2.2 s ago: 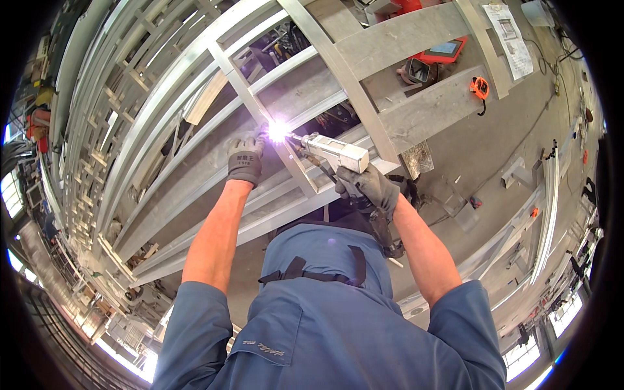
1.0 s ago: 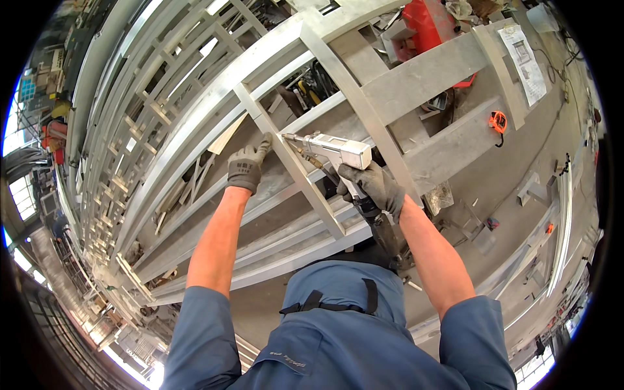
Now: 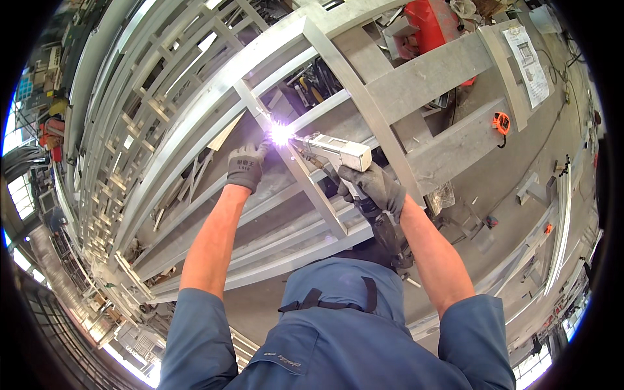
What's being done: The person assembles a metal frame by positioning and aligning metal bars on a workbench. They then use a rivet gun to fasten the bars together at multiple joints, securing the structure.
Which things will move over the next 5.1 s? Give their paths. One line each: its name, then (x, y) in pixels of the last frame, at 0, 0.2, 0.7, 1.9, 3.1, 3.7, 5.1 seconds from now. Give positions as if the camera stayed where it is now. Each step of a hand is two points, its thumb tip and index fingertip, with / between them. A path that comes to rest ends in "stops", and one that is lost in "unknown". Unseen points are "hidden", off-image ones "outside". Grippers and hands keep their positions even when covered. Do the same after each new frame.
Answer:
silver handheld welding gun with black cable: (340, 152) (341, 154) (350, 154) (307, 98) (309, 101) (344, 94) (237, 62)
left hand: (254, 155)/(265, 143) (254, 155)/(266, 142) (256, 154)/(263, 129) (234, 116)/(250, 95) (239, 113)/(245, 105) (346, 203)/(328, 139) (258, 67)/(269, 71)
right hand: (338, 170)/(335, 172) (339, 172)/(337, 173) (350, 170)/(346, 171) (307, 111)/(305, 122) (309, 118)/(307, 122) (327, 135)/(337, 117) (351, 270)/(360, 259)

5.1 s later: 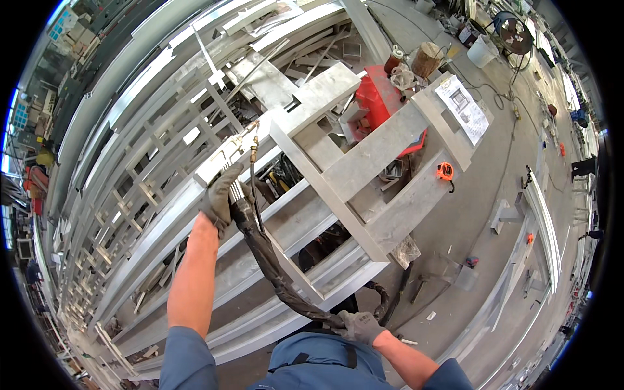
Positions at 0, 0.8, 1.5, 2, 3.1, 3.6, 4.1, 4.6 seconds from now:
silver handheld welding gun with black cable: (222, 161) (234, 148) (233, 146) (237, 144) (241, 143) (240, 146) (241, 148) (241, 152)
left hand: (238, 166)/(245, 168) (249, 158)/(252, 163) (251, 156)/(252, 160) (255, 155)/(254, 155) (261, 156)/(255, 156) (257, 160)/(254, 160) (260, 163)/(253, 163) (261, 169)/(256, 170)
right hand: (334, 330)/(341, 320) (315, 325)/(323, 314) (315, 324)/(323, 313) (313, 324)/(322, 313) (307, 327)/(316, 318) (304, 329)/(314, 320) stops

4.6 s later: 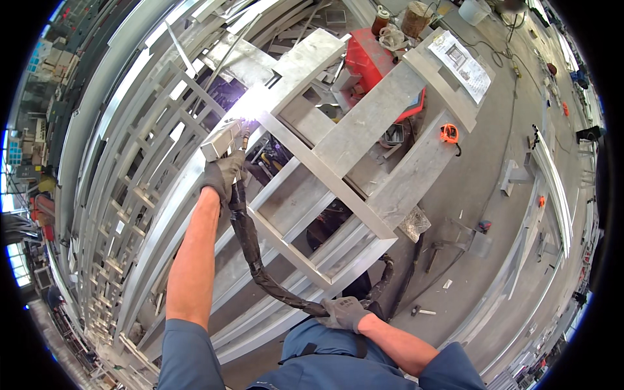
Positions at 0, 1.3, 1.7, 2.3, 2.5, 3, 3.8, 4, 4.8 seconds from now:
silver handheld welding gun with black cable: (221, 139) (518, 193) (464, 284) (438, 229) (434, 228) stops
left hand: (245, 153)/(241, 155) (503, 256)/(500, 227) (387, 291)/(359, 281) (344, 294)/(309, 294) (342, 296)/(307, 296) unknown
right hand: (318, 319)/(327, 308) (484, 246)/(484, 214) (479, 295)/(455, 280) (450, 242)/(448, 237) (448, 236)/(446, 232) (453, 234)/(450, 229) (449, 238)/(447, 234) (448, 235)/(446, 232) (449, 233)/(448, 230)

